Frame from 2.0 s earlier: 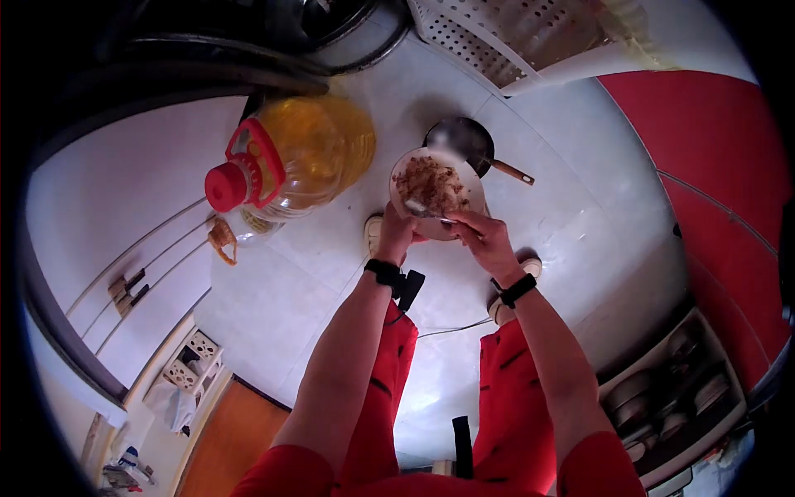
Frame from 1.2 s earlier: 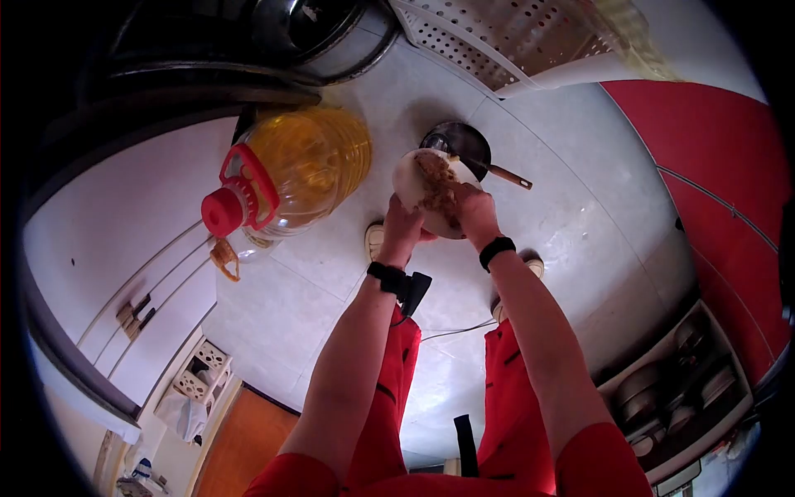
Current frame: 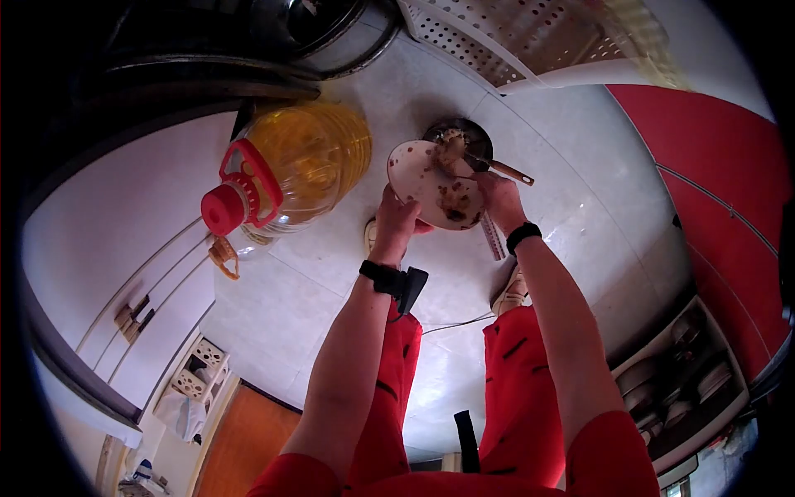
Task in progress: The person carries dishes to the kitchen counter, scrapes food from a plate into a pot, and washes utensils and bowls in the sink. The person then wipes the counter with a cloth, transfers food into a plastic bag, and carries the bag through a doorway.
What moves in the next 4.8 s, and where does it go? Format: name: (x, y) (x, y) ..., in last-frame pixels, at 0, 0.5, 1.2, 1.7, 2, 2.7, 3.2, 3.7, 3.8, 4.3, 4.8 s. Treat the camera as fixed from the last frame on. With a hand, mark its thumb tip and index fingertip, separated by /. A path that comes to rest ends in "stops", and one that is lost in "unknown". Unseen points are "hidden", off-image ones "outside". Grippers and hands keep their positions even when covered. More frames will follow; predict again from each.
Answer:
white plate: (435, 184) (438, 182) (434, 184) (429, 181) (424, 176) (424, 176) (431, 181) (432, 181) (431, 182) (423, 201) (401, 233)
metal spoon: (434, 200) (422, 192) (447, 183) (466, 204) (466, 210) (442, 209) (463, 175) (455, 179) (444, 190) (453, 192) (406, 251)
left hand: (419, 199)/(406, 176) (422, 197)/(410, 177) (421, 196)/(406, 175) (414, 193)/(399, 169) (406, 190)/(393, 166) (407, 186)/(392, 166) (411, 190)/(399, 168) (414, 188)/(399, 171) (414, 188)/(399, 171) (403, 217)/(394, 192) (373, 283)/(365, 247)
right hand: (483, 183)/(472, 174) (459, 199)/(444, 188) (479, 193)/(469, 182) (497, 196)/(483, 188) (495, 208)/(483, 202) (480, 210)/(469, 201) (488, 186)/(476, 174) (489, 189)/(475, 177) (483, 197)/(469, 187) (484, 202)/(474, 192) (447, 278)/(431, 255)

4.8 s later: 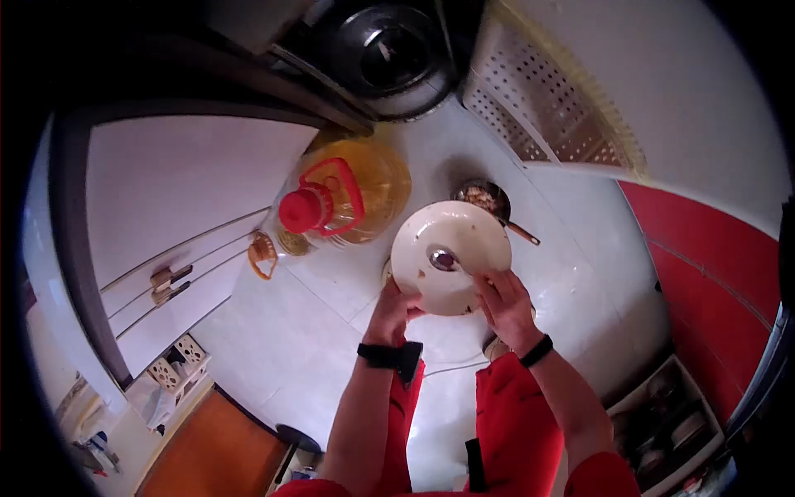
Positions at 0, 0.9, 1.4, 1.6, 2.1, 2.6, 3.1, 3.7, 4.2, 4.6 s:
white plate: (450, 257) (429, 238) (385, 254) (344, 253) (303, 249) (322, 254) outside hidden hidden outside
metal spoon: (457, 268) (443, 258) (411, 275) (376, 274) (324, 270) (323, 271) outside hidden hidden outside
small dark pot: (481, 201) (491, 184) (422, 130) (389, 84) (377, 59) hidden hidden hidden hidden hidden
left hand: (423, 292)/(415, 264) (398, 277)/(396, 249) (359, 297)/(361, 263) (325, 301)/(328, 266) (298, 299)/(298, 267) (301, 311)/(300, 276) outside unknown
right hand: (483, 294)/(478, 274) (487, 277)/(496, 271) (469, 236)/(464, 229) (438, 186)/(446, 185) (394, 136)/(402, 140) (431, 207)/(434, 192) (615, 481)/(618, 468) outside outside outside

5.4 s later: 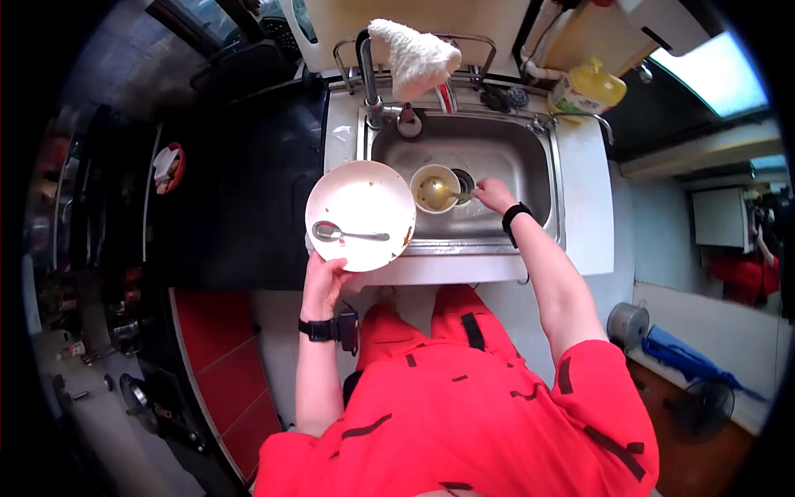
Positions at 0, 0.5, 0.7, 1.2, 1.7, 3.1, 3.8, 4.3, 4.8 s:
white plate: (360, 215) (386, 192) (391, 193) (412, 184) (437, 197) (429, 203) stops
metal spoon: (349, 234) (376, 211) (380, 209) (399, 196) (434, 190) (429, 178) (429, 178) (429, 178) hidden
small white bowl: (435, 189) (437, 191) (442, 193) (471, 144) (456, 165) (437, 212) stops
black-handled ladle: (457, 195) (450, 197) (452, 197) (483, 151) (473, 177) (467, 208) stops
faucet spout wrapped in a white towel: (415, 60) (415, 60) (415, 60) (415, 60) (415, 60) (415, 60) (390, 79) (405, 83) (405, 83)
left hand: (343, 258)/(338, 232) (375, 233)/(364, 214) (378, 230)/(367, 210) (393, 216)/(384, 197) (415, 206)/(414, 191) (411, 134)/(408, 125) (358, 231)/(351, 212) (349, 247)/(344, 228) (354, 239)/(356, 227)
right hand: (473, 188)/(477, 188) (454, 188)/(454, 191) (458, 185)/(459, 189) (484, 147)/(485, 151) (474, 162)/(475, 168) (471, 148)/(469, 134) (399, 142)/(403, 133) (430, 158)/(420, 159) (433, 141)/(423, 146)

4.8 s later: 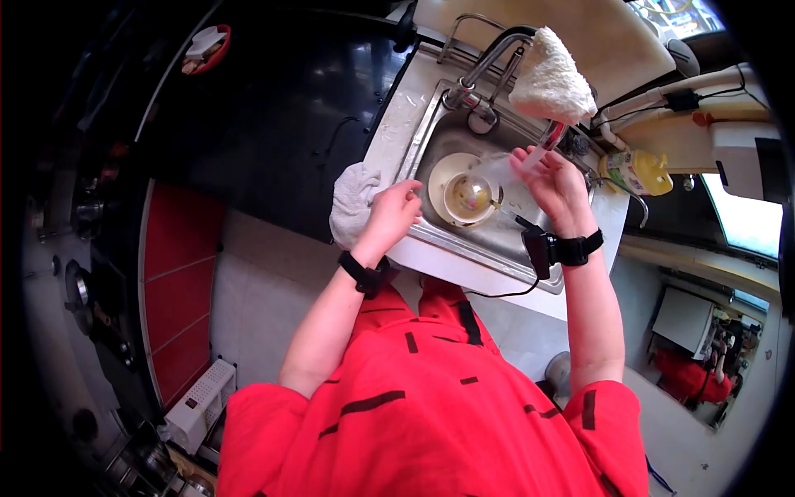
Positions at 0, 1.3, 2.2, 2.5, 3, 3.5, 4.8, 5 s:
light grey wiping cloth: (354, 203) (354, 203) (354, 203) (354, 203) (354, 203) (373, 225) (339, 122) (289, 217)
left hand: (419, 197)/(421, 184) (514, 170)/(518, 177) (505, 181)/(509, 179) (513, 176)/(516, 180) (442, 238)/(450, 228) (361, 265)/(351, 249) (245, 386)/(229, 376) (234, 373)/(219, 361)
right hand: (546, 146)/(530, 144) (527, 176)/(517, 180) (529, 189)/(522, 191) (526, 168)/(516, 167) (522, 127)/(505, 119) (510, 238)/(500, 232) (319, 176)/(312, 144) (296, 250)/(275, 241)

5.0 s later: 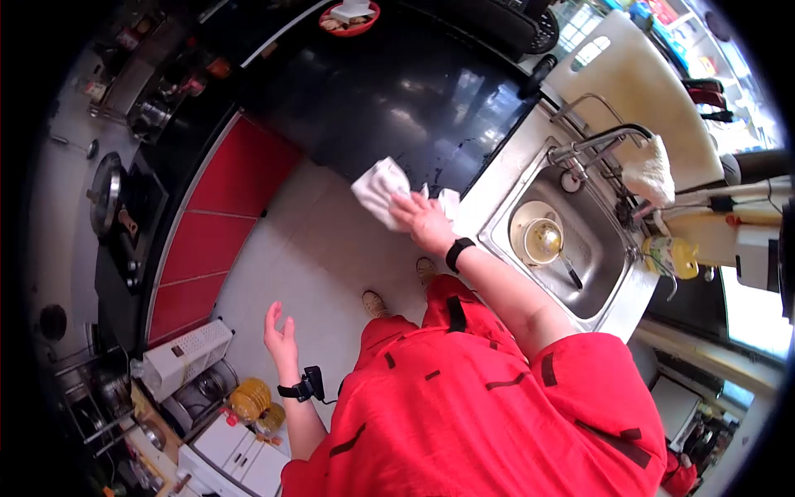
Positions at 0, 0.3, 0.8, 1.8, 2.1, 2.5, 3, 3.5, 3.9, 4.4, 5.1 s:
light grey wiping cloth: (391, 193) (457, 152) (455, 187) (652, 308) (649, 309) (586, 340) (427, 385) (247, 394) (119, 351) (86, 323) (115, 291)
left hand: (288, 319)/(274, 301) (251, 326)/(239, 309) (277, 286)/(271, 267) (466, 328)/(458, 305) (403, 427)/(385, 413) (367, 461)/(350, 452) (275, 474)/(266, 469) (249, 476)/(244, 473) (210, 465)/(209, 463) (172, 440)/(171, 438) (169, 405)/(169, 405)
right hand: (415, 220)/(397, 204) (475, 173)/(471, 160) (448, 223)/(451, 202) (638, 324)/(650, 313) (630, 322)/(637, 313) (584, 345)/(588, 336) (454, 392)/(460, 387) (239, 388)/(240, 386) (114, 346)/(114, 342) (84, 323)/(82, 317) (121, 301)/(115, 286)

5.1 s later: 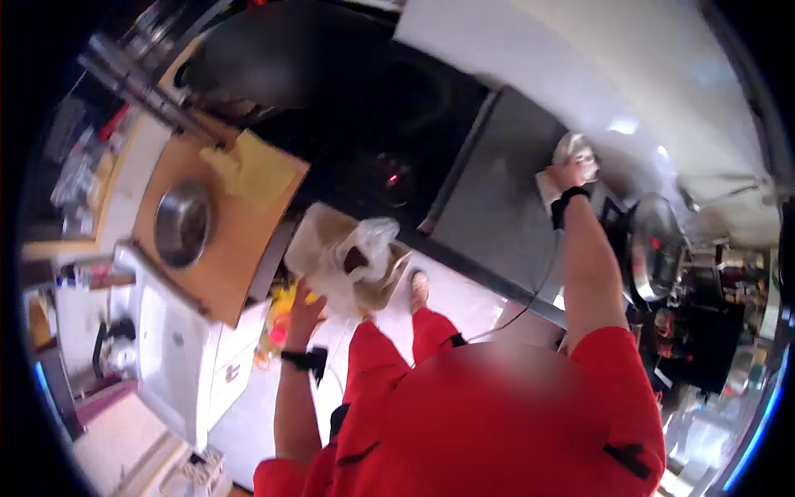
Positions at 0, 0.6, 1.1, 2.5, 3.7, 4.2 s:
light grey wiping cloth: (571, 164) (349, 231) (491, 158) (304, 277) (487, 233) (487, 233)
clear plastic bag with food scraps: (359, 257) (339, 274) (334, 265) (315, 318) (342, 301) (321, 298)
left hand: (324, 298)/(307, 275) (330, 292)/(315, 271) (408, 249)/(395, 214) (303, 317)/(300, 313) (315, 307)/(314, 282) (271, 270)/(277, 259)
right hand: (545, 166)/(570, 151) (381, 257)/(360, 241) (513, 161)/(506, 143) (334, 281)/(319, 274) (386, 290)/(381, 289) (393, 315)/(381, 304)

